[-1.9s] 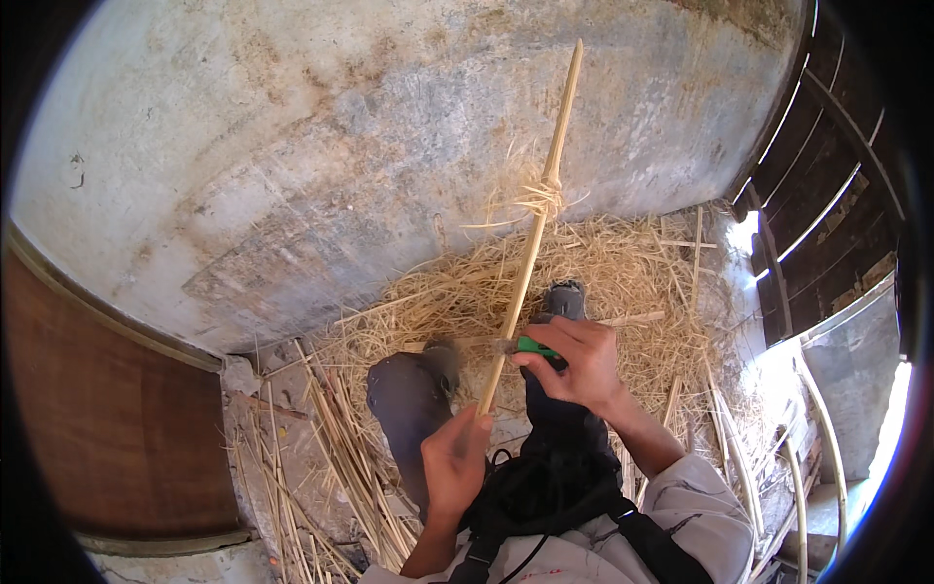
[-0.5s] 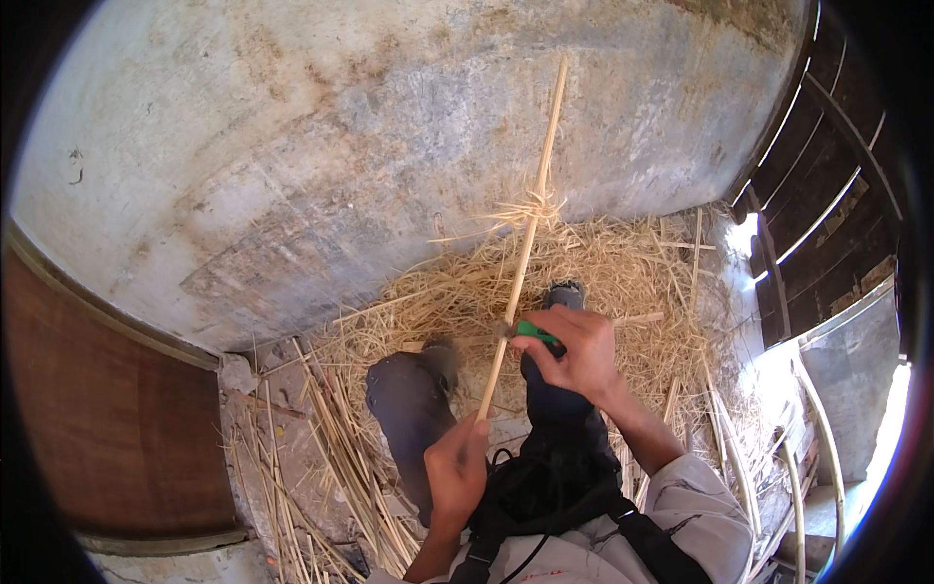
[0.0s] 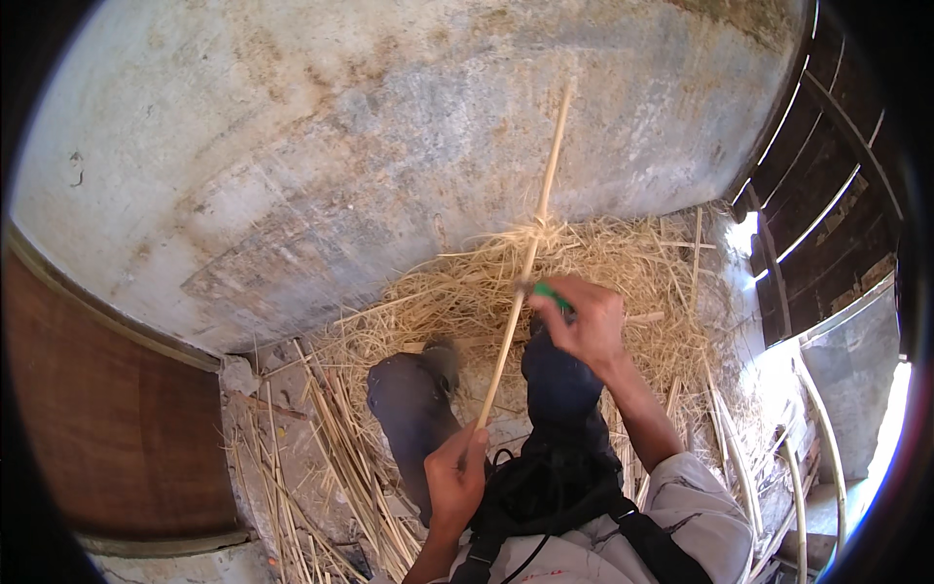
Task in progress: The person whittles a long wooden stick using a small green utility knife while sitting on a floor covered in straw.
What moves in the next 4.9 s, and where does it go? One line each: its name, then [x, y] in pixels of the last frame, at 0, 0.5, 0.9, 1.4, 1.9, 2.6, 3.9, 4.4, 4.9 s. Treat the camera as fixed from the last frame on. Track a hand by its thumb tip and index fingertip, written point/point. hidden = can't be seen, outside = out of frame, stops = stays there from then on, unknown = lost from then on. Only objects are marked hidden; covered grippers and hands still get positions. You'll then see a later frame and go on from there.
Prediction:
long pointed wooden stick: [528, 266] [512, 272] [530, 265] [500, 307] [504, 306] [499, 311] [539, 283] [570, 227] [510, 215]
green utility knife: [550, 293] [540, 324] [551, 323] [529, 362] [530, 364] [527, 370] [558, 342] [592, 294] [521, 384]
left hand: [478, 436]/[484, 436] [465, 432]/[491, 431] [478, 427]/[495, 420] [473, 356]/[472, 339] [486, 343]/[483, 331] [470, 322]/[464, 322] [487, 413]/[515, 415] [492, 430]/[516, 424] [469, 412]/[501, 409]
right hand: [534, 296]/[543, 286] [517, 330]/[521, 310] [511, 328]/[512, 331] [488, 371]/[497, 374] [492, 376]/[495, 373] [489, 381]/[501, 384] [519, 347]/[518, 351] [555, 290]/[552, 286] [512, 401]/[518, 374]

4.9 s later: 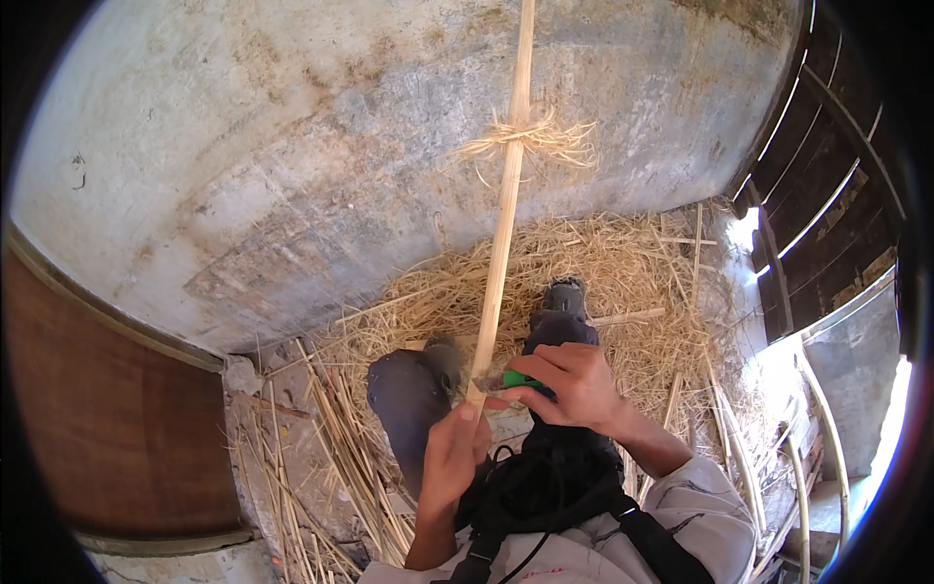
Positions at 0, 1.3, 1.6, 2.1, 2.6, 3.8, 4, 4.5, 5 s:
long pointed wooden stick: [506, 212] [535, 235] [513, 223] [502, 219] [512, 242] [528, 269] [514, 277] [507, 276] [519, 300]
green utility knife: [518, 378] [556, 333] [527, 349] [508, 373] [545, 326] [541, 345] [527, 361] [521, 356] [558, 297]
left hand: [467, 406]/[499, 403] [491, 410]/[504, 409] [489, 406]/[498, 399] [483, 399]/[488, 395] [483, 412]/[494, 417] [490, 403]/[494, 393] [492, 395]/[499, 394] [482, 394]/[494, 411] [488, 412]/[500, 435]
right hand: [509, 396]/[515, 368] [512, 342]/[517, 329] [508, 365]/[511, 342] [501, 389]/[506, 364] [524, 339]/[530, 317] [498, 357]/[502, 349] [493, 373]/[495, 354] [509, 374]/[517, 345] [541, 308]/[553, 292]

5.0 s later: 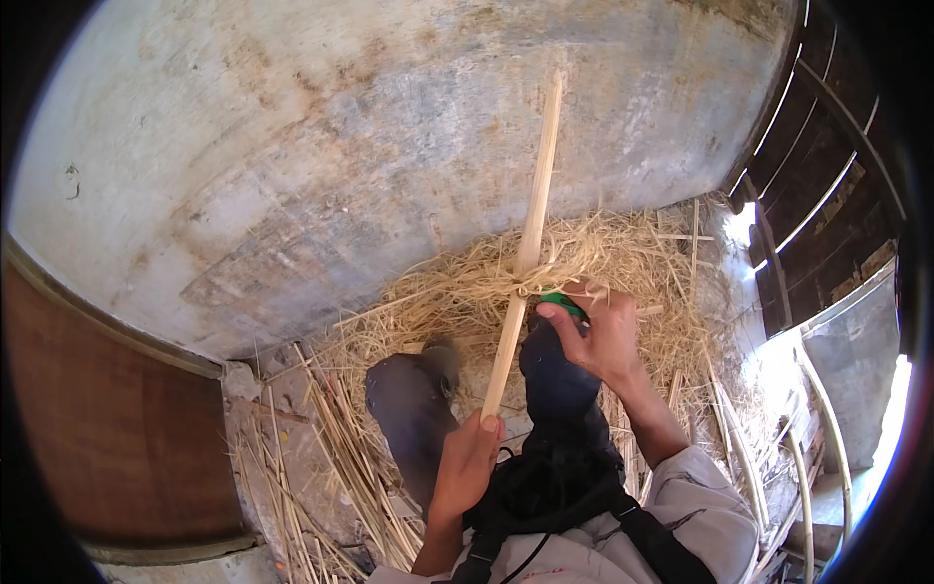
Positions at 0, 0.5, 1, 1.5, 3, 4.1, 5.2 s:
long pointed wooden stick: [518, 302] [507, 293] [506, 298] [498, 297] [512, 304] [553, 278] [519, 259]
green utility knife: [558, 299] [516, 375] [523, 357] [516, 353] [553, 311] [571, 316] [523, 369]
left hand: [489, 416]/[501, 438] [481, 405]/[499, 411] [481, 412]/[492, 432] [477, 413]/[487, 428] [482, 424]/[495, 441] [498, 435]/[510, 438] [479, 413]/[496, 431]
right hand: [540, 311]/[552, 294] [506, 390]/[511, 361] [509, 370]/[518, 344] [504, 365]/[514, 343] [559, 303]/[532, 319] [540, 316]/[536, 321] [507, 382]/[520, 354]

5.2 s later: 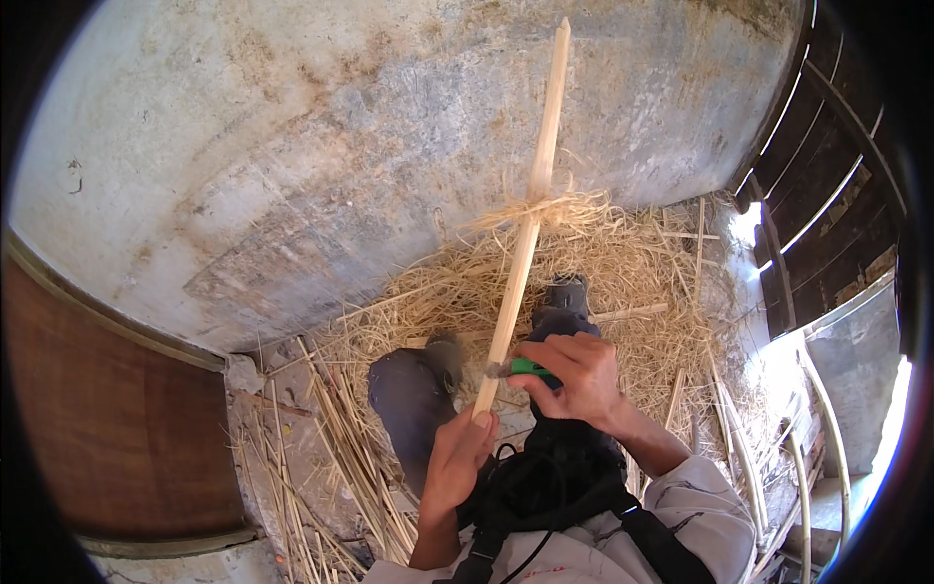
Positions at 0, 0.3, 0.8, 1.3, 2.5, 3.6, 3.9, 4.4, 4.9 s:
green utility knife: [525, 366] [526, 359] [525, 355] [529, 348] [531, 363] [534, 356] stops
left hand: [481, 410]/[497, 429] [481, 413]/[495, 433] [478, 413]/[493, 436] [479, 415]/[493, 437] [473, 418]/[491, 445] [474, 422]/[489, 451] stops
right hand: [510, 380]/[523, 351] [509, 374]/[521, 346] [507, 371]/[520, 339] [509, 361]/[525, 335] [514, 383]/[521, 348] [514, 372]/[526, 339] stops

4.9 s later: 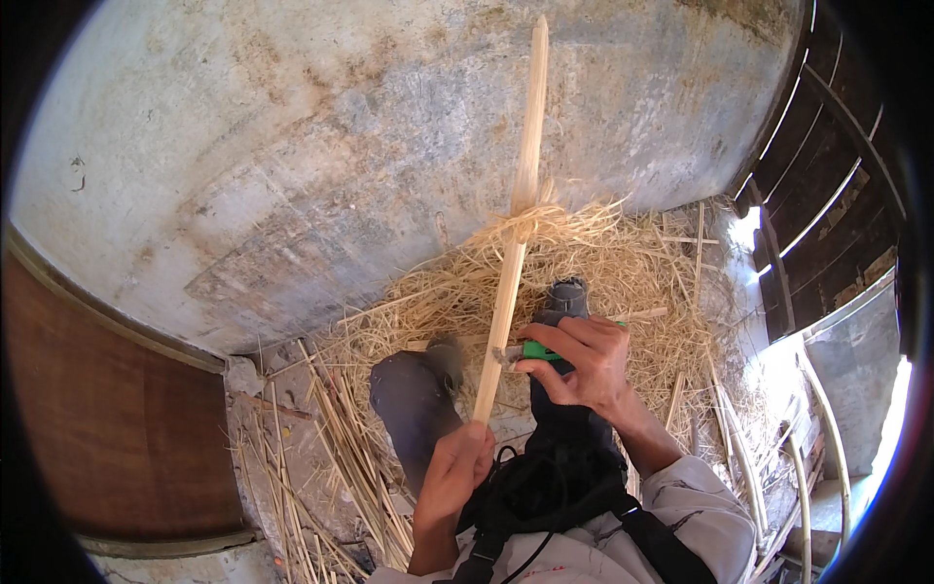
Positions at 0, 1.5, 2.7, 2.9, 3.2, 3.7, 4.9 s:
green utility knife: [536, 350] [551, 324] [588, 275] [604, 261] [587, 318] [521, 376] [529, 370]
left hand: [475, 423]/[489, 453] [475, 431]/[484, 458] [475, 424]/[487, 451] [474, 424]/[486, 450] [466, 419]/[484, 442] [472, 411]/[496, 427] [474, 417]/[494, 441]
right hand: [515, 365]/[528, 334] [541, 335]/[532, 317] [573, 275]/[585, 261] [597, 264]/[605, 254] [565, 325]/[576, 304] [504, 396]/[512, 365] [517, 385]/[521, 357]

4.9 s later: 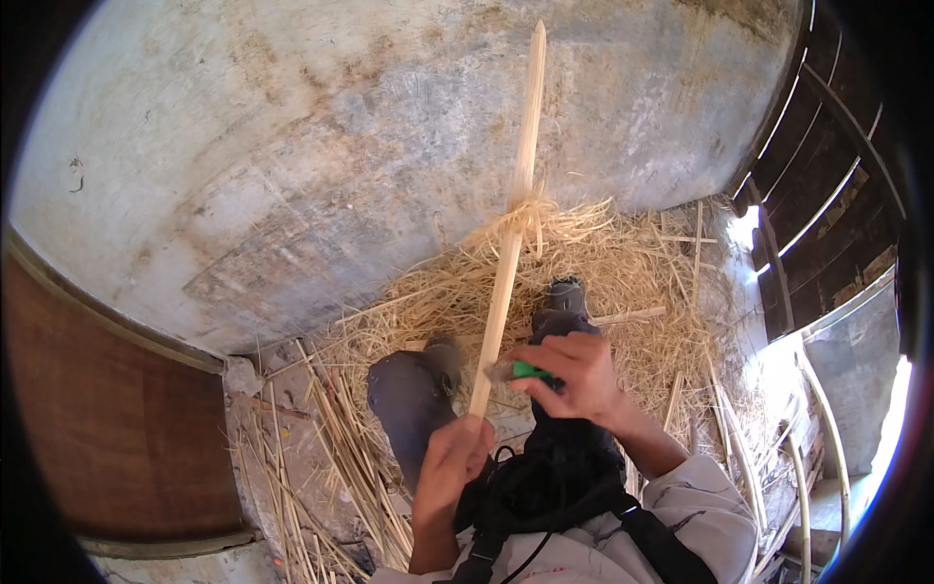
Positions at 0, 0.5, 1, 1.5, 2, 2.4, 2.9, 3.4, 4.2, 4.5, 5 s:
green utility knife: [525, 369] [521, 376] [520, 374] [522, 373] [523, 372] [523, 371] [523, 369] [522, 366] [554, 329] [552, 336] [543, 339]
right hand: [514, 385]/[517, 356] [506, 394]/[512, 362] [504, 391]/[512, 358] [504, 390]/[514, 356] [506, 389]/[515, 355] [507, 388]/[517, 356] [505, 384]/[518, 353] [505, 381]/[517, 349] [535, 335]/[541, 317] [516, 348]/[517, 338] [513, 346]/[514, 339]

